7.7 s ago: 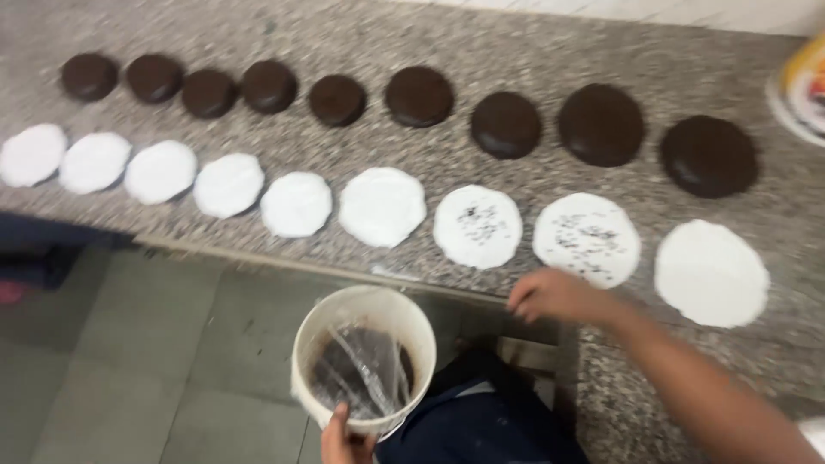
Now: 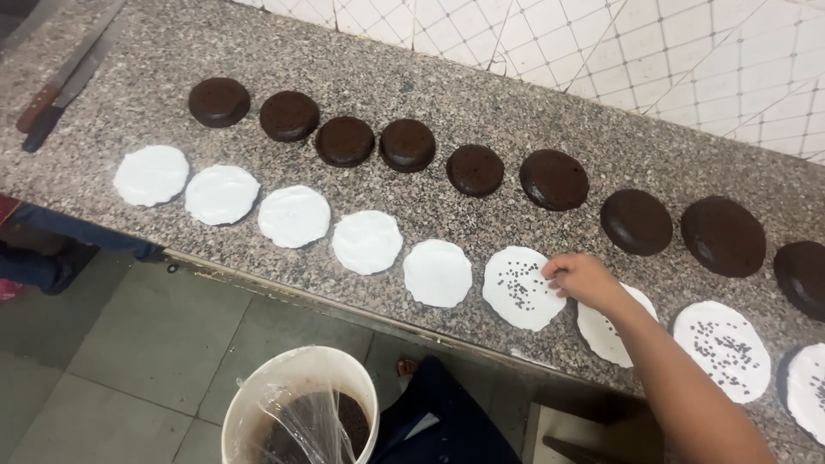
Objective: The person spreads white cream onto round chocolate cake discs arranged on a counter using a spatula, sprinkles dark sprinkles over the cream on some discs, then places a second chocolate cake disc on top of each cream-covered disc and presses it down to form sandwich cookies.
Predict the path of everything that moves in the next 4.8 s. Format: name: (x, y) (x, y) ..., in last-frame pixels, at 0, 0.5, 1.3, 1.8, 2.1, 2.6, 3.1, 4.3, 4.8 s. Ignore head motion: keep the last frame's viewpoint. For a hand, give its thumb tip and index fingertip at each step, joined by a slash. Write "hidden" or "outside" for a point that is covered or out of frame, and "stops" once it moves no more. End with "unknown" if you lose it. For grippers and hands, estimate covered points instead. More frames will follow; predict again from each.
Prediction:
white plastic bucket of chocolate sprinkles: hidden hidden (258, 420) (256, 423) (257, 412) (266, 407) (267, 412) (265, 420) (253, 436)
right hand: (554, 277)/(543, 275) (550, 301)/(543, 299) (318, 423)/(310, 422) (309, 427)/(304, 434) (311, 412)/(302, 411) (448, 291)/(443, 284) (459, 280)/(456, 270) (403, 246)/(391, 243) (379, 239)/(366, 239)

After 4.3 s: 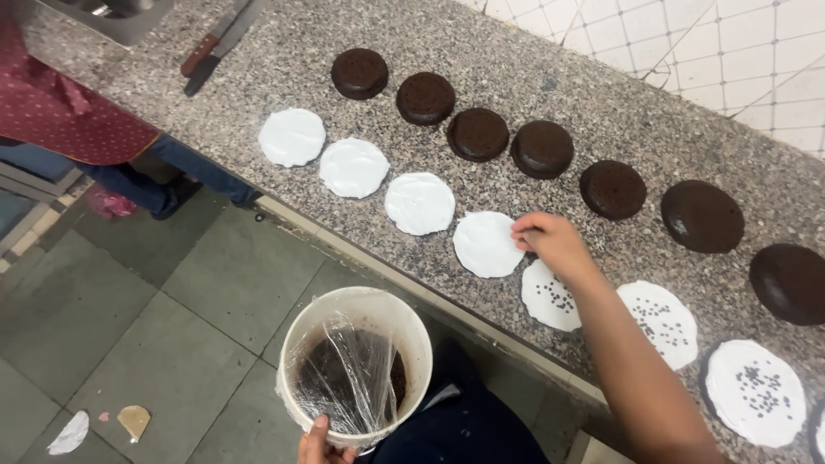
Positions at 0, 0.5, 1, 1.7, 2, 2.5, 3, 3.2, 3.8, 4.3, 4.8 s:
white plastic bucket of chocolate sprinkles: (356, 366) (345, 377) (346, 371) (355, 380) (349, 380) (356, 377) (351, 379) (350, 379) (345, 379) (339, 376) (319, 381)
left hand: (322, 417)/(330, 401) (316, 435)/(328, 414) (316, 434)/(321, 418) (321, 441)/(329, 420) (321, 438)/(331, 414) (321, 433)/(329, 412) (320, 437)/(330, 419) (318, 437)/(330, 419) (313, 436)/(323, 415) (308, 433)/(317, 410) (295, 440)/(305, 415)
right hand: (528, 233)/(514, 227) (502, 221)/(487, 219) (437, 323)/(430, 325) (384, 404)/(381, 399) (403, 382)/(391, 383) (517, 232)/(511, 223) (488, 239)/(483, 233) (499, 250)/(493, 245) (489, 220)/(483, 214) (458, 186)/(450, 178) (452, 177)/(440, 172)

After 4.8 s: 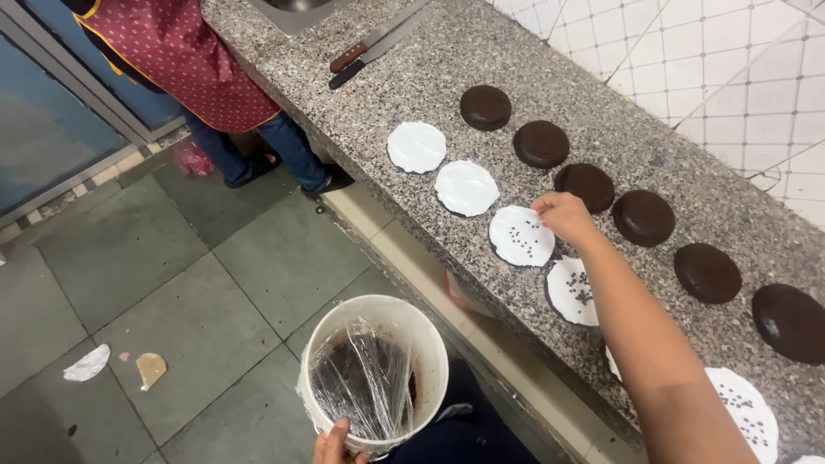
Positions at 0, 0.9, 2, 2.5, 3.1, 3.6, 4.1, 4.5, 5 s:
white plastic bucket of chocolate sprinkles: (374, 371) (324, 359) (319, 317) (305, 279) (299, 273) (299, 277) (299, 280) (292, 270) (288, 270)
left hand: (344, 420)/(351, 401) (280, 408)/(290, 397) (288, 366)/(298, 352) (260, 308)/(270, 308) (257, 296)/(264, 297) unknown
right hand: (546, 217)/(534, 209) (394, 378)/(390, 378) (448, 293)/(445, 284) (536, 252)/(536, 247) (531, 256)/(530, 250) (548, 288)/(549, 282) (539, 275)/(536, 268) (483, 216)/(476, 211) (485, 201)/(480, 196)

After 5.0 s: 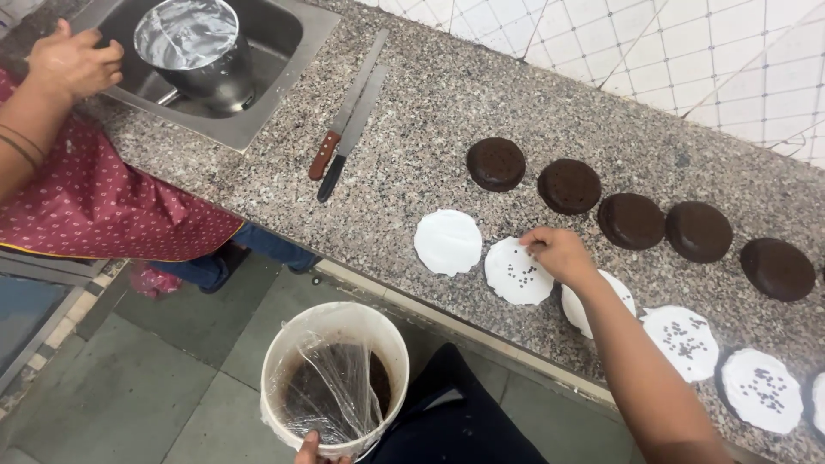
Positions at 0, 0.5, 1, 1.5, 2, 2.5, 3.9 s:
white plastic bucket of chocolate sprinkles: (335, 379) (337, 376) (350, 362) (348, 374) (356, 370) (356, 371) (343, 381)
left hand: (313, 432)/(316, 415) (313, 429)/(316, 415) (322, 416)/(331, 407) (323, 425)/(332, 406) (326, 420)/(330, 407) (336, 431)/(323, 410) (319, 436)/(323, 415)
right hand: (532, 249)/(523, 243) (547, 258)/(533, 252) (406, 388)/(402, 388) (367, 390)/(361, 383) (476, 321)/(462, 317) (526, 285)/(516, 274) (451, 224)/(444, 222)

